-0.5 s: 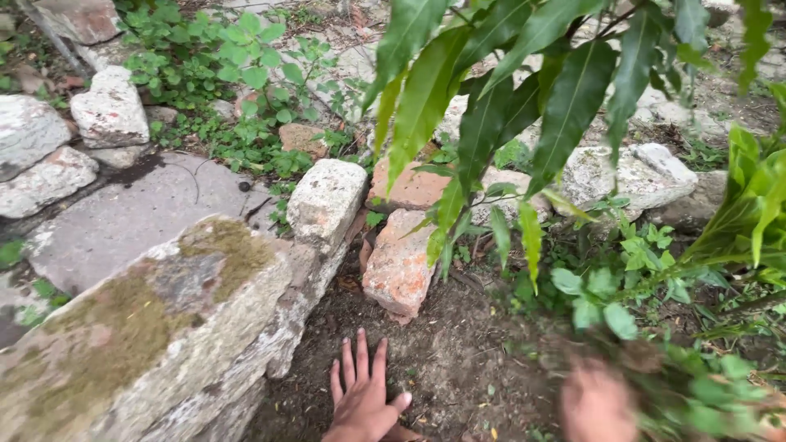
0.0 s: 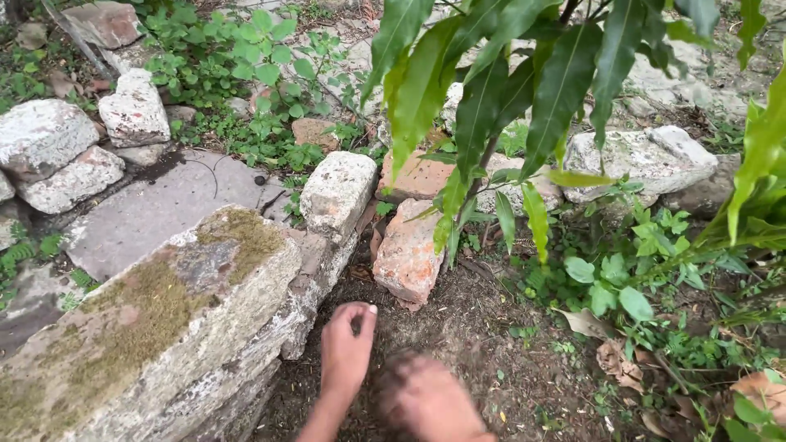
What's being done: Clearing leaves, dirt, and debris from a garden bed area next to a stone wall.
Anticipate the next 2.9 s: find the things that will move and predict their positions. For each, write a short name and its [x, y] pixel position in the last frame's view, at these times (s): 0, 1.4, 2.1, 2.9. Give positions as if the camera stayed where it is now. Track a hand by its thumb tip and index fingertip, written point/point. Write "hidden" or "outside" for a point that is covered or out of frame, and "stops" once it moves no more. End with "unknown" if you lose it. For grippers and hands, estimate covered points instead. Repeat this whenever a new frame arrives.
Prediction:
curled dry brown leaf: hidden hidden outside [533, 381]
left hand: [372, 311]/[371, 314] [367, 369]/[373, 347] [359, 394]/[373, 360] [405, 403]/[396, 352]
right hand: [403, 402]/[396, 394] outside [432, 388]/[431, 365] [493, 315]/[493, 298]

